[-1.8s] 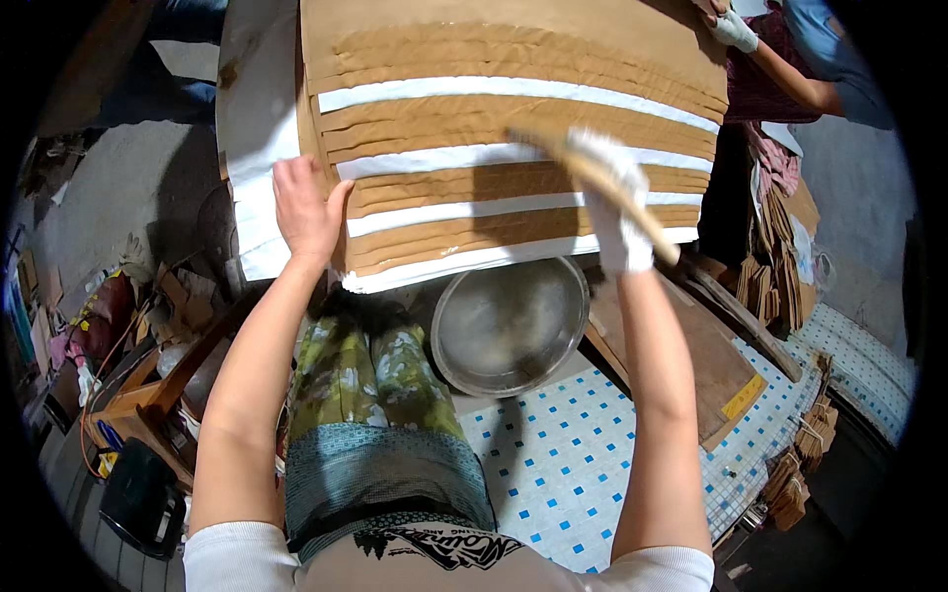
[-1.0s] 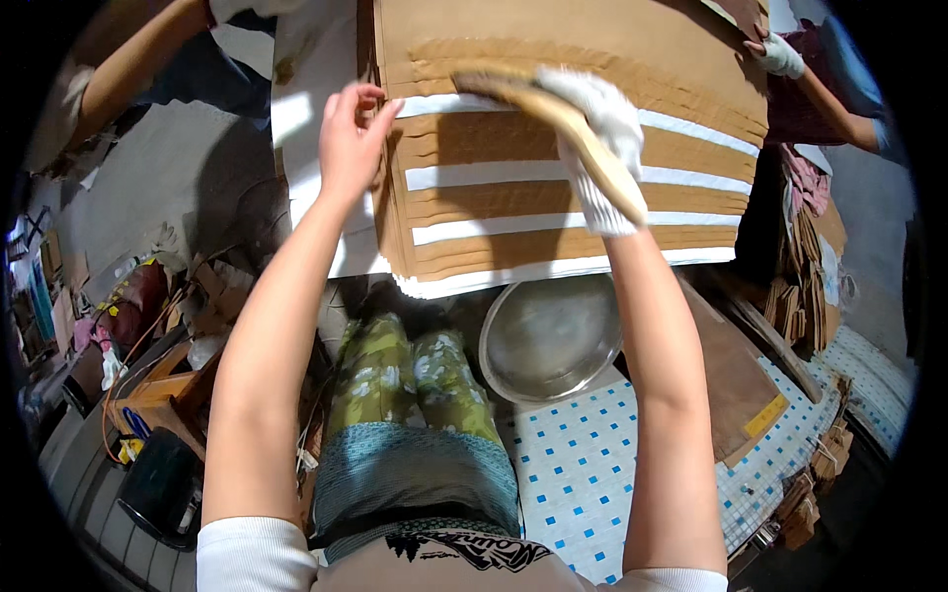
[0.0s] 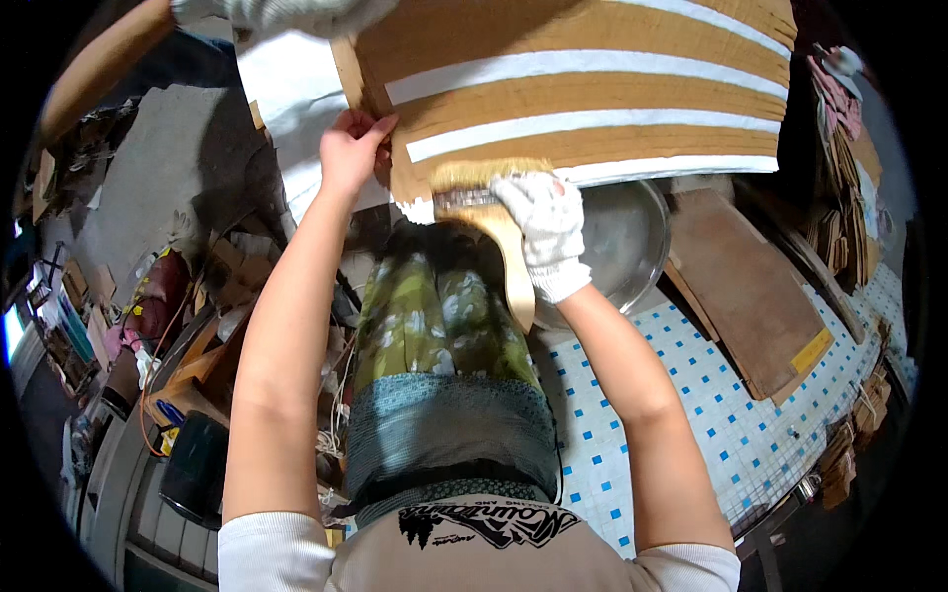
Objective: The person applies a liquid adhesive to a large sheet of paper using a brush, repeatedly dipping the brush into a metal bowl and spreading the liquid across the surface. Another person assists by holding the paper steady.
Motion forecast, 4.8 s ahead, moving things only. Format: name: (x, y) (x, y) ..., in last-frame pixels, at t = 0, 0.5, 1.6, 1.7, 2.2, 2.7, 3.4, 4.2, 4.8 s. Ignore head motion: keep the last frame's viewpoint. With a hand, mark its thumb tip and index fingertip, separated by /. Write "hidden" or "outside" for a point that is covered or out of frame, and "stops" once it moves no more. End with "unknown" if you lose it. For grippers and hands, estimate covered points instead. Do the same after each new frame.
wide wooden-handled brush: (489, 210) (466, 157) (634, 114) (630, 108) (614, 80) (691, 119) (688, 92) (730, 82) (319, 198)
left hand: (393, 115)/(378, 128) (356, 113)/(341, 130) (200, 108)/(190, 128) (193, 111)/(182, 130) (168, 120)/(159, 142) (179, 129)/(174, 150) (215, 144)/(209, 165) (239, 162)/(237, 185) (233, 155)/(241, 171)
right hand: (516, 203)/(501, 181) (477, 173)/(478, 144) (618, 121)/(603, 142) (621, 112)/(610, 125) (604, 98)/(602, 106) (671, 114)/(663, 135) (663, 86)/(662, 123) (714, 75)/(713, 98) (354, 220)/(363, 206)

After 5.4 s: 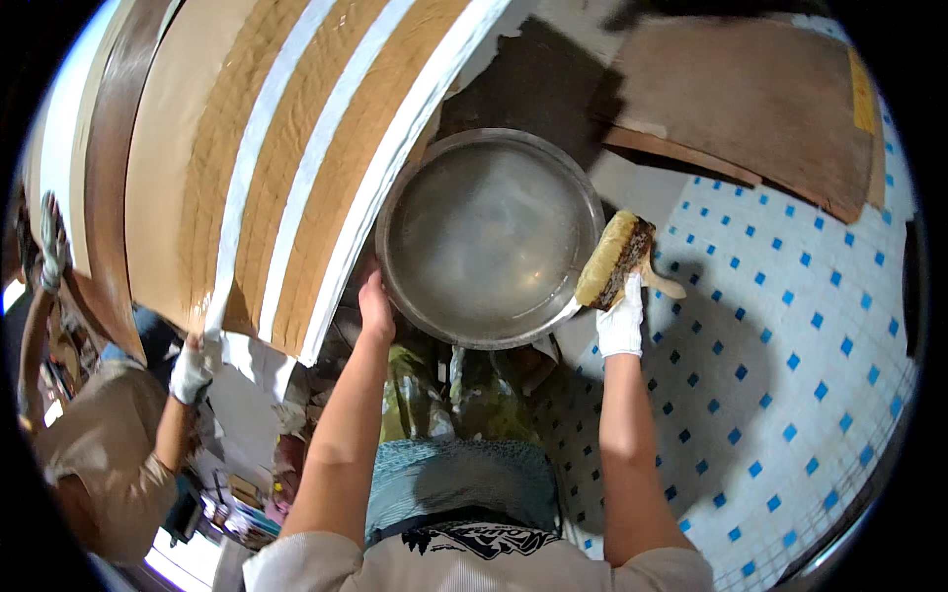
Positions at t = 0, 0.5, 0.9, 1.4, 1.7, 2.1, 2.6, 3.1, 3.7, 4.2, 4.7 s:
wide wooden-handled brush: (628, 265) (624, 252) (704, 281) (723, 105) (513, 26) (270, 159) (164, 267) (184, 331) (145, 313) (96, 235) (72, 148)
large metal bowl: (492, 238) (506, 244) (560, 277) (547, 212) (396, 291) (325, 405) (283, 409) (258, 452) (168, 406) (110, 307) (69, 220)
left hand: (372, 263)/(381, 257) (393, 238)/(394, 234) (438, 264)/(462, 259) (403, 284)/(425, 254) (344, 387)/(354, 347) (344, 456)/(342, 426) (336, 456)/(333, 421) (356, 489)/(354, 456) (236, 470)/(239, 442) (131, 365)/(137, 340) (74, 260)/(80, 240)
right hand: (637, 270)/(627, 258) (638, 256)/(626, 245) (716, 290)/(698, 273) (751, 121)/(723, 102) (540, 14)/(501, 16) (262, 153)/(265, 145) (153, 280)/(155, 251) (176, 331)/(186, 328) (140, 315)/(148, 304) (91, 237)/(101, 224) (67, 151)/(75, 138)

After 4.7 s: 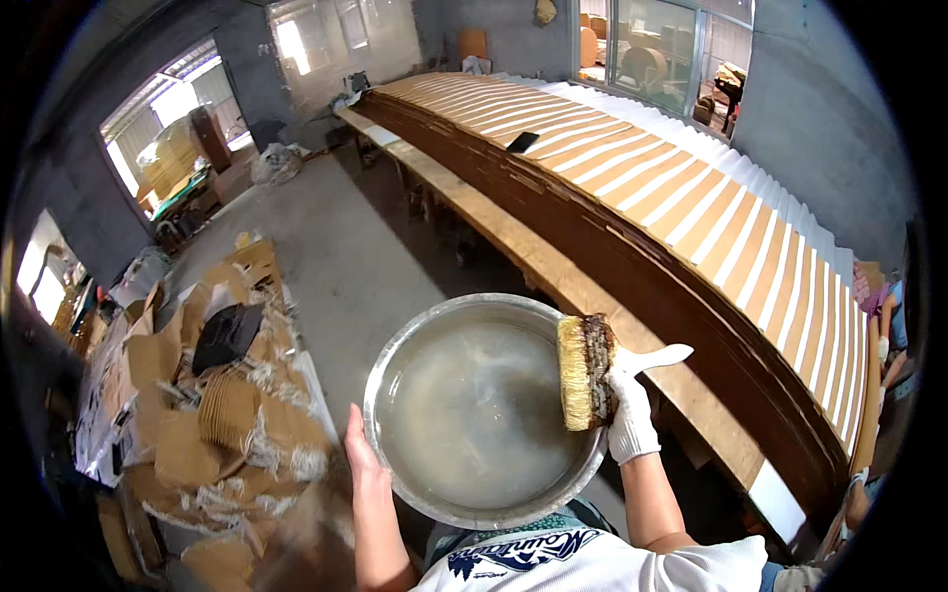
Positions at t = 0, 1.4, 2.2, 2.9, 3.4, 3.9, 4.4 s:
wide wooden-handled brush: (601, 370) (670, 177) (717, 223) (725, 281) (702, 350) (671, 349) (689, 237)
large metal bowl: (486, 410) (562, 146) (532, 152) stops
black smartphone: (521, 142) (521, 142) (521, 142) (505, 208) (498, 289) (486, 324) (506, 322)
left hand: (348, 405)/(376, 396) (507, 120)/(529, 133) (518, 197)/(505, 196) (506, 242)/(498, 211) (459, 333)/(506, 319) (465, 348)/(500, 348) (454, 339)/(474, 314)
right hand: (611, 371)/(600, 360) (668, 162)/(668, 165) (722, 220)/(715, 221) (728, 277)/(719, 275) (715, 354)/(709, 357) (690, 359)/(676, 355) (702, 221)/(704, 238)

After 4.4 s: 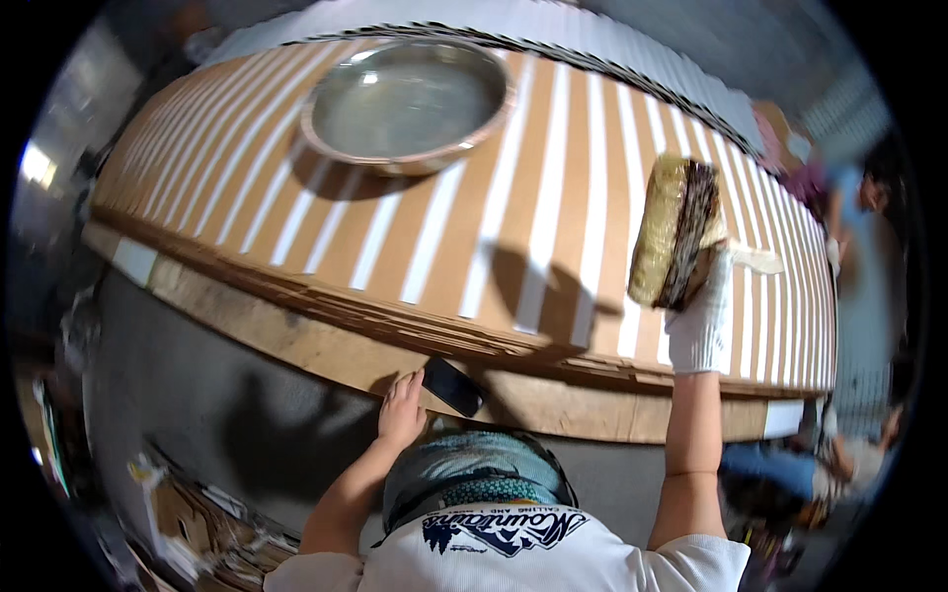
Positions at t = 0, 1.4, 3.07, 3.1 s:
wide wooden-handled brush: (689, 237) hidden (125, 172) (125, 172)
large metal bowl: (409, 107) (507, 76) (568, 83) (568, 83)
left hand: (420, 408)/(419, 370) (208, 493)/(211, 490) (71, 237)/(69, 225) (69, 241)/(68, 228)
right hand: (726, 245)/(703, 229) (484, 53)/(504, 62) (112, 195)/(120, 197) (104, 203)/(113, 204)

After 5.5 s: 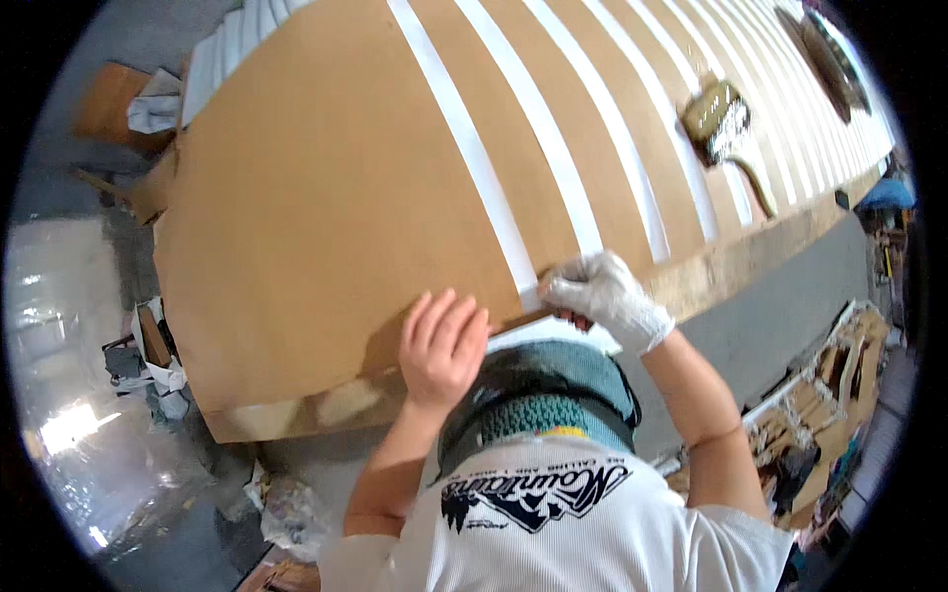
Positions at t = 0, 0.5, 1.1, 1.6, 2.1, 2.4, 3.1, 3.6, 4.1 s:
wide wooden-handled brush: (724, 135) (724, 135) (722, 134) (740, 133) (723, 50) (681, 78) (460, 4) outside (407, 33)
left hand: (481, 324)/(478, 316) (484, 321)/(484, 306) (357, 88)/(358, 67) (375, 66)/(371, 48) (373, 71)/(366, 49) (363, 71)/(357, 51) (345, 85)/(340, 65) (355, 84)/(347, 69) (347, 92)/(336, 72)
right hand: (544, 286)/(550, 301) (551, 278)/(559, 298) (752, 207)/(768, 184) (800, 182)/(801, 176) (730, 36)/(728, 31) (695, 69)/(696, 63) outside outside (432, 28)/(428, 10)

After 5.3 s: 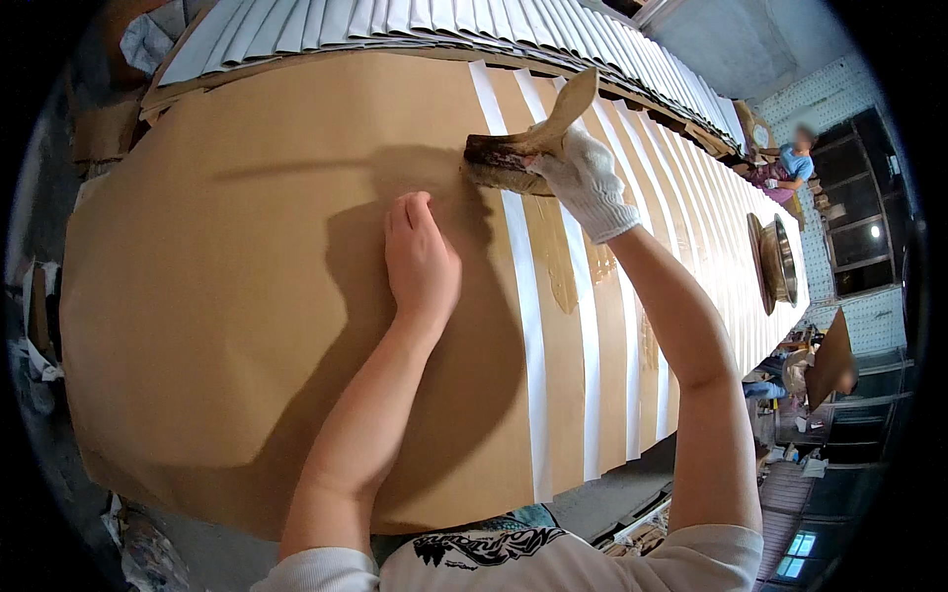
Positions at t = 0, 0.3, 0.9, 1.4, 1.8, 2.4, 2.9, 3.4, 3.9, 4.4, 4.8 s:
wide wooden-handled brush: (521, 152) (511, 130) (490, 85) (473, 62) (522, 92) (498, 107) (470, 60) (535, 149) (495, 103) (488, 58) (533, 181)
left hand: (428, 218)/(428, 199) (432, 233)/(433, 207) (431, 228)/(435, 204) (429, 229)/(432, 211) (430, 241)/(431, 207) (426, 230)/(430, 207) (430, 238)/(435, 207) (421, 232)/(424, 210) (428, 236)/(430, 207) (432, 232)/(436, 211) (425, 213)/(430, 195)
right hand: (534, 159)/(536, 139) (524, 137)/(530, 116) (502, 89)/(513, 72) (482, 65)/(492, 51) (531, 98)/(537, 85) (508, 106)/(516, 89) (482, 63)/(491, 46) (542, 153)/(539, 130) (503, 101)/(509, 86) (486, 64)/(499, 52) (535, 190)/(530, 171)

